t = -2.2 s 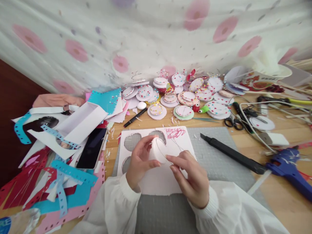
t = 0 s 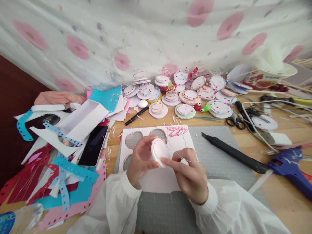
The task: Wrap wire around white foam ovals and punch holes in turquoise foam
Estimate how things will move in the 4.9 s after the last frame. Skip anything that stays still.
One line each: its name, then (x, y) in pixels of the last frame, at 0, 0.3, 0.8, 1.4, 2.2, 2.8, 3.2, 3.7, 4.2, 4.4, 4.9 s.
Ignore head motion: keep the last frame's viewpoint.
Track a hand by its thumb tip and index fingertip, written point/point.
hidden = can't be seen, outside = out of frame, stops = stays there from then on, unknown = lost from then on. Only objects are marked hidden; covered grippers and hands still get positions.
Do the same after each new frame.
white foam disc with thin wire: (160, 151) (160, 151) (153, 146) (152, 155) (154, 155) stops
left hand: (160, 167)/(155, 139) (161, 165)/(155, 138) (148, 148)/(151, 133) (139, 146)/(160, 143) (143, 145)/(165, 142) (145, 144)/(166, 143) (144, 145)/(166, 144) (143, 146)/(163, 145) (143, 147)/(162, 144) (143, 148)/(161, 143) (146, 154)/(158, 139)
right hand: (177, 162)/(162, 159) (177, 162)/(162, 158) (180, 168)/(170, 161) (168, 164)/(163, 166) (166, 165)/(166, 171) (166, 162)/(166, 170) (167, 164)/(168, 172) (165, 166)/(165, 169) (165, 166)/(164, 167) (165, 164)/(165, 166) (164, 162)/(166, 162)

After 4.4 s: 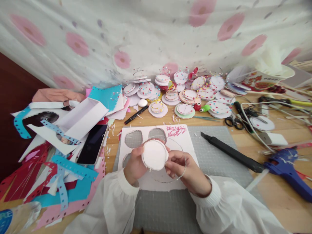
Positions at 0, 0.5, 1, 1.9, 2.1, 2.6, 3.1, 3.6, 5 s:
white foam disc with thin wire: (155, 155) (154, 154) (159, 148) (162, 154) (162, 154) (161, 154) (157, 151) (155, 151) (153, 149)
left hand: (143, 147)/(161, 141) (146, 152)/(158, 138) (155, 143)/(163, 143) (160, 149)/(162, 155) (161, 150)/(160, 158) (160, 149)/(158, 158) (154, 144)/(159, 148) (153, 143)/(157, 145) (151, 141)/(155, 142)
right hand: (164, 163)/(164, 165) (164, 160)/(165, 161) (169, 156)/(169, 156) (173, 156)/(172, 158) (173, 158)/(173, 160) (175, 158)/(173, 160) (175, 158)/(172, 152) (178, 158)/(177, 161) (181, 160)/(181, 164)

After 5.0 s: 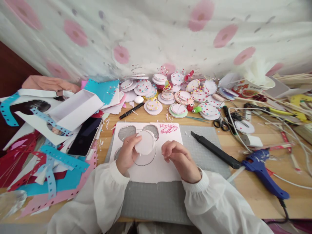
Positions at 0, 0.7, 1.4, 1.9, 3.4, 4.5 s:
white foam disc with thin wire: (145, 143) (145, 143) (145, 143) (158, 151) (154, 152) (156, 143)
left hand: (143, 136)/(147, 137) (144, 136)/(146, 139) (144, 136)/(146, 139) (155, 150)/(160, 139) (128, 127)/(129, 129) (153, 151)/(153, 132)
right hand: (170, 154)/(169, 157) (163, 154)/(165, 154) (166, 149)/(163, 153) (174, 146)/(171, 138) (164, 147)/(163, 148) (160, 161)/(158, 152)

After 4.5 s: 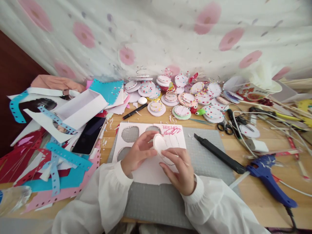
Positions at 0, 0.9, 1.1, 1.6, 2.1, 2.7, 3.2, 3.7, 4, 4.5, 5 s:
white foam disc with thin wire: (160, 144) (160, 146) (160, 146) (161, 145) (163, 141) (159, 137) (160, 140) (161, 140) (160, 141) (161, 143) (163, 140)
left hand: (158, 152)/(157, 133) (157, 158)/(156, 137) (157, 158)/(156, 137) (158, 150)/(157, 136) (159, 144)/(162, 149) (153, 139)/(157, 142) (157, 142)/(160, 144) (157, 143)/(160, 147) (155, 141)/(158, 146) (156, 143)/(161, 146) (152, 138)/(156, 142)
right hand: (164, 162)/(163, 153) (175, 160)/(162, 153) (174, 160)/(161, 154) (166, 160)/(161, 150) (167, 154)/(158, 147) (168, 149)/(167, 152) (170, 150)/(168, 153) (170, 148)/(171, 154) (168, 149)/(169, 149) (167, 150)/(170, 154) (170, 147)/(172, 152)

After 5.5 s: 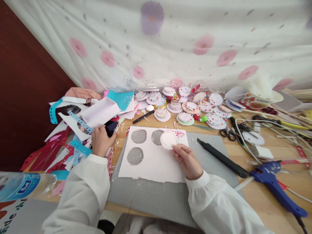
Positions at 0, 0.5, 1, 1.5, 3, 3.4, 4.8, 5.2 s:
white foam disc with thin wire: (169, 140) (168, 140) (168, 140) (168, 140) (168, 140) (163, 153) (162, 154) (161, 157)
blue hot glue gun: (271, 181) (271, 181) (271, 181) (271, 181) (271, 181) (271, 181) (270, 179) (271, 169)
left hand: (115, 132)/(105, 126) (115, 132)/(104, 125) (114, 132)/(102, 124) (114, 132)/(103, 124) (173, 178)/(180, 200) (154, 159)/(158, 169) (158, 149)/(152, 158) (157, 151)/(148, 155)
right hand: (174, 147)/(175, 150) (174, 147)/(174, 150) (173, 147)/(174, 150) (173, 147)/(174, 151) (174, 146)/(174, 149) (170, 160)/(170, 166) (274, 201)/(284, 190) unknown

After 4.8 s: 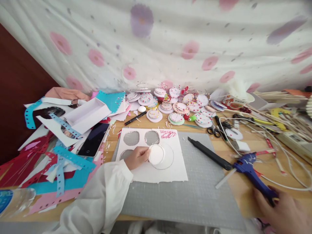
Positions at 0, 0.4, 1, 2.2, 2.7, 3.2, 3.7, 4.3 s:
blue hot glue gun: (250, 170) (250, 161) (250, 141) (183, 146) stops
left hand: (152, 151)/(147, 160) (151, 153)/(143, 158) (153, 146)/(144, 149) (157, 154)/(147, 154) stops

